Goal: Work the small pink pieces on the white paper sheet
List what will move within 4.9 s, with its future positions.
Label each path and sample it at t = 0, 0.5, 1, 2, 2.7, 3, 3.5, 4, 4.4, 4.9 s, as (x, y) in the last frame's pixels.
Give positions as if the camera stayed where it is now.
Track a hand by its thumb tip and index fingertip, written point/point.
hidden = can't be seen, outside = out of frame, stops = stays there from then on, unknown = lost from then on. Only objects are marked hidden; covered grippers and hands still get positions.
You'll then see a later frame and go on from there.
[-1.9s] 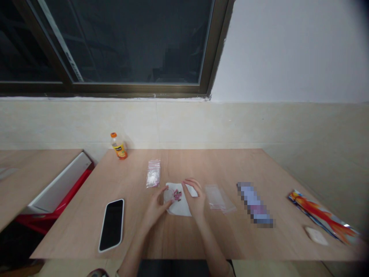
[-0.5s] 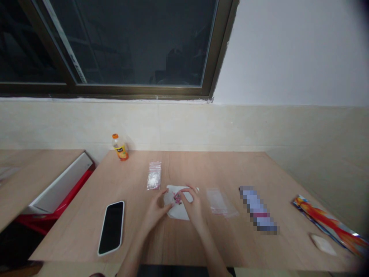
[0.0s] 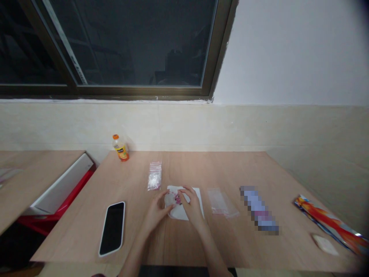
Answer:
small clear zip bag: (170, 200) (169, 200) (169, 200) (168, 199) (172, 202) (170, 204) (171, 206) stops
left hand: (172, 205)/(169, 191) (172, 205)/(169, 191) (171, 205)/(168, 191) (171, 203)/(168, 190) (175, 206)/(172, 192) (175, 206)/(172, 192) (174, 201)/(169, 191) (167, 196)/(166, 200) (171, 199)/(172, 202) (167, 197)/(167, 201)
right hand: (181, 193)/(178, 192) (178, 205)/(176, 202) (180, 199)/(178, 199) (175, 201)/(174, 199) (178, 193)/(177, 193) (174, 200)/(173, 199) (181, 199)/(177, 199) (179, 199)/(181, 193) (179, 199)/(177, 200) (176, 196)/(175, 201)

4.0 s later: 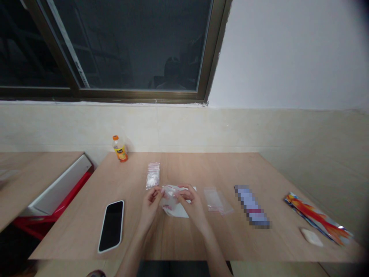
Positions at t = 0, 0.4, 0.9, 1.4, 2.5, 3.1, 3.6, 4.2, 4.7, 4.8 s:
small clear zip bag: (169, 199) (170, 204) (169, 202) (166, 200) (155, 182) stops
left hand: (165, 191)/(164, 195) (169, 194)/(169, 197) (165, 192)/(165, 196) (165, 191)/(166, 196) (149, 179)/(148, 175) (153, 180)/(152, 176) (171, 197)/(175, 195) (174, 202)/(178, 201) (175, 204)/(179, 202) (176, 205)/(179, 203)
right hand: (176, 193)/(178, 189) (176, 193)/(174, 195) (173, 191)/(173, 197) (166, 192)/(163, 197) (163, 180)/(162, 177) (176, 187)/(172, 185) (215, 205)/(215, 196) (221, 206)/(221, 202) (213, 205)/(217, 200) (213, 205)/(217, 201)

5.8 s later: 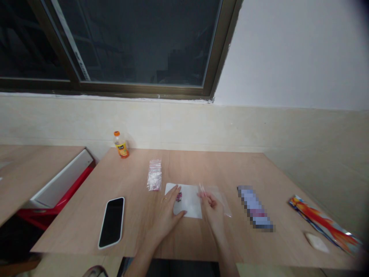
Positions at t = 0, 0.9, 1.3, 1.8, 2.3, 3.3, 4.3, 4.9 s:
small clear zip bag: (208, 195) (180, 205) (177, 205) (178, 206) (176, 206) (176, 202) (173, 203) (168, 195)
left hand: (182, 211)/(180, 189) (183, 217)/(180, 190) (181, 202)/(183, 198) (177, 201)/(183, 200) (178, 205)/(183, 205) (173, 196)/(174, 201) (175, 209)/(178, 192) (170, 200)/(167, 186)
right hand: (202, 194)/(199, 195) (181, 201)/(180, 204) (181, 199)/(178, 199) (179, 200)/(176, 204) (178, 201)/(177, 205) (180, 198)/(179, 201) (181, 202)/(174, 195) (179, 198)/(177, 197)

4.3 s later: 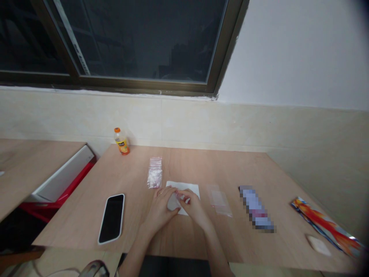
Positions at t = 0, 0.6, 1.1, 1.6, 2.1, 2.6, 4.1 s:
small clear zip bag: (174, 202) (168, 194) stops
left hand: (175, 208)/(178, 191) (170, 198)/(167, 184) (172, 199)/(170, 186) (172, 197)/(169, 185) (170, 194)/(167, 183) (172, 197)/(169, 185) (171, 195)/(167, 183)
right hand: (181, 201)/(175, 194) (179, 196)/(177, 195) (182, 188)/(181, 188) (183, 189)/(182, 188) (177, 195)/(174, 196) (179, 185)/(177, 184) (178, 179)/(174, 179)

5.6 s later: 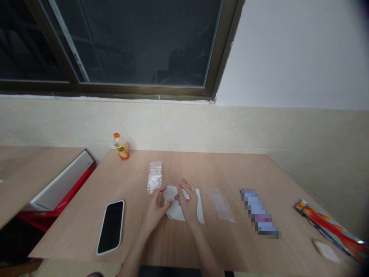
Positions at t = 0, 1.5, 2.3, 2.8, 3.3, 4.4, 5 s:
small clear zip bag: (169, 196) (169, 197) (169, 197) (170, 197) (169, 197) (172, 202) (175, 211)
left hand: (170, 200)/(166, 189) (171, 200)/(168, 189) (170, 200)/(167, 189) (171, 201)/(168, 190) (170, 201)/(167, 190) (173, 205)/(170, 196) (169, 195)/(170, 201)
right hand: (179, 188)/(177, 186) (182, 191)/(180, 189) (180, 195)/(179, 195) (181, 193)/(180, 187) (182, 204)/(182, 202) (177, 209)/(171, 205) (185, 195)/(182, 196)

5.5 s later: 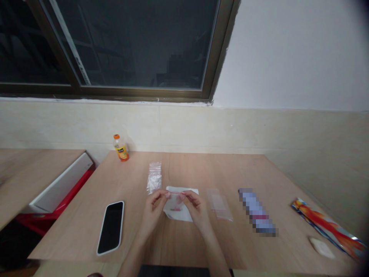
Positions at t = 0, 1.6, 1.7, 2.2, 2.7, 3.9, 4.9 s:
small clear zip bag: (175, 202) (155, 183) stops
small clear zip bag: hidden hidden hidden hidden (220, 212) (191, 210) (180, 210)
left hand: (169, 195)/(171, 197) (155, 179)/(154, 175) (153, 179)/(153, 173) (164, 183)/(160, 173) (212, 231)/(221, 226) (188, 202)/(190, 205) (181, 221)/(185, 198)
right hand: (181, 195)/(179, 197) (159, 178)/(157, 177) (159, 180)/(158, 175) (184, 187)/(185, 181) (217, 217)/(217, 214) (194, 205)/(200, 208) (182, 207)/(176, 203)

